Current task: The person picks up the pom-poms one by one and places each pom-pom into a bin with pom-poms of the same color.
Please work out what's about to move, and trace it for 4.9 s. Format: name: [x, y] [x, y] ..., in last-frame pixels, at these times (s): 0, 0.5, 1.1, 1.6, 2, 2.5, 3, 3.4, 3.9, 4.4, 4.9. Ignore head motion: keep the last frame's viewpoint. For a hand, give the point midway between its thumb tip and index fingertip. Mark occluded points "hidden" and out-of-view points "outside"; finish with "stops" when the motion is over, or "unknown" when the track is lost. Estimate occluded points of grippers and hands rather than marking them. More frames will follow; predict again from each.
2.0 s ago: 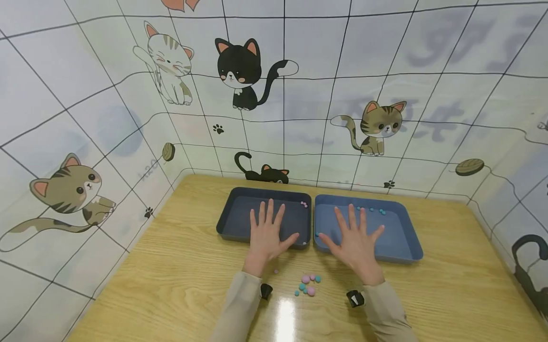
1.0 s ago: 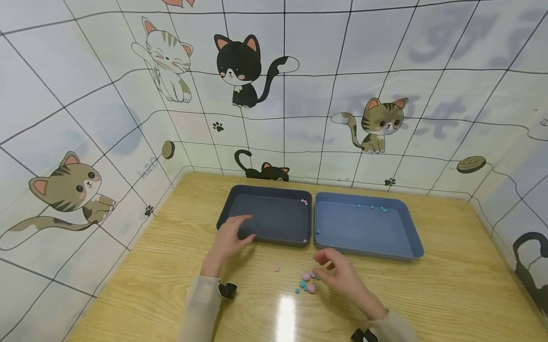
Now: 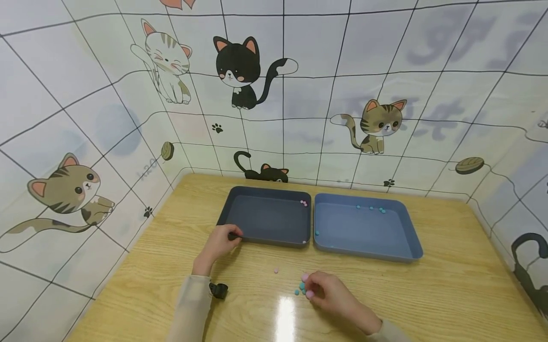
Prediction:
large pink pom-pom: [309, 294] [310, 295] [312, 273] [306, 246] [298, 233] [288, 221] [279, 214] [275, 208] [271, 206] [259, 229] [259, 229]
right hand: [310, 296] [312, 296] [312, 275] [308, 248] [301, 235] [291, 221] [282, 214] [277, 209] [273, 206] [276, 205] [281, 207]

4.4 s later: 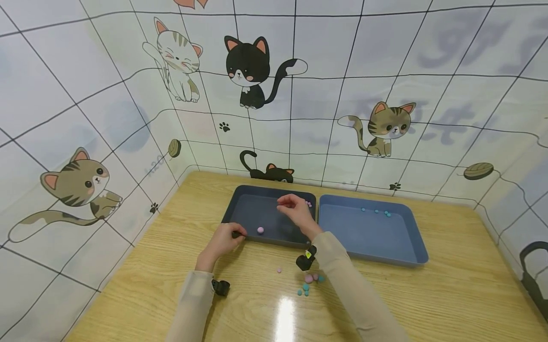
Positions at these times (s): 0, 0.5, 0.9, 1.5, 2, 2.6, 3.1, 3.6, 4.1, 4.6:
large pink pom-pom: [308, 278] [308, 278] [308, 278] [308, 278] [308, 278] [308, 278] [309, 277] [308, 273] [309, 256] [306, 243]
right hand: [282, 205] [287, 207] [294, 219] [303, 243] [309, 260] [308, 274] [307, 276] [308, 271] [309, 254] [307, 241]

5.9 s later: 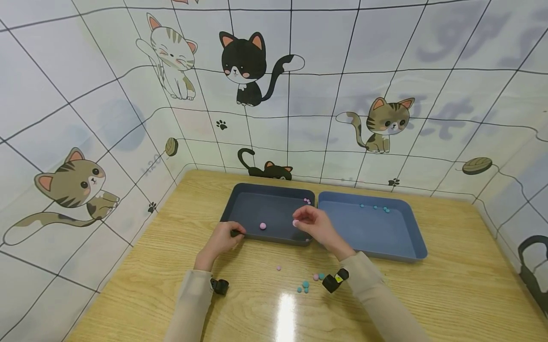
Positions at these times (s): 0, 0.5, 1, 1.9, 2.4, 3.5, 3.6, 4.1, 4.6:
large pink pom-pom: [295, 222] [290, 216] [288, 214] [266, 230] stops
right hand: [297, 220] [293, 214] [292, 210] [291, 216] [295, 224] [312, 260] [314, 262] [315, 272] [315, 275]

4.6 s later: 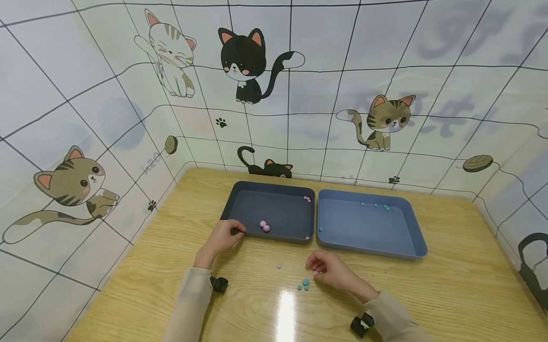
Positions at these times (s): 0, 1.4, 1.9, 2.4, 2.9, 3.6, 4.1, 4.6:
medium pink pom-pom: [315, 273] [301, 238] [296, 228] [289, 219] [286, 212] [282, 203] [281, 196] [281, 194]
right hand: [315, 273] [302, 236] [297, 225] [291, 217] [287, 210] [283, 199] [282, 194] [283, 192]

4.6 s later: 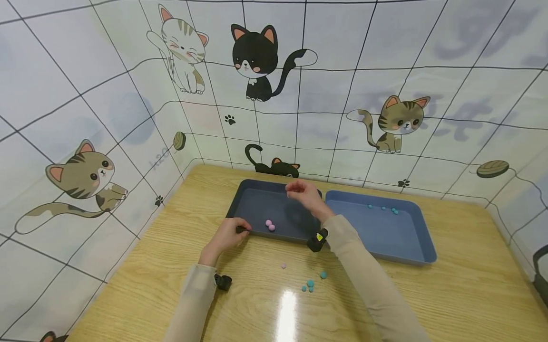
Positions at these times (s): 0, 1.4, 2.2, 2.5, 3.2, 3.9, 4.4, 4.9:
medium pink pom-pom: [289, 194] [282, 232] stops
small pink pom-pom: [283, 266] [283, 266] [283, 266] [283, 266] [283, 266] [283, 267] [284, 266] [285, 252]
right hand: [290, 191] [294, 219] [287, 257] [284, 264] [284, 262] [283, 265] [284, 264] [286, 252]

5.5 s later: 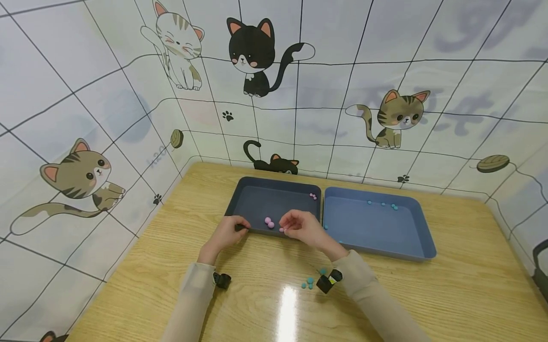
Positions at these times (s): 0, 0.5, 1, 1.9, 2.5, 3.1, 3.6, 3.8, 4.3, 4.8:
small pink pom-pom: [285, 231] [289, 215] [291, 206] [291, 199] [291, 196] [289, 232] stops
left hand: [252, 230] [252, 230] [252, 230] [252, 230] [251, 230] [252, 230] [255, 229] [260, 228] [277, 235] [294, 249]
right hand: [286, 228] [290, 212] [293, 204] [293, 196] [292, 193] [296, 193] [312, 200] [320, 205] [345, 221] [373, 233]

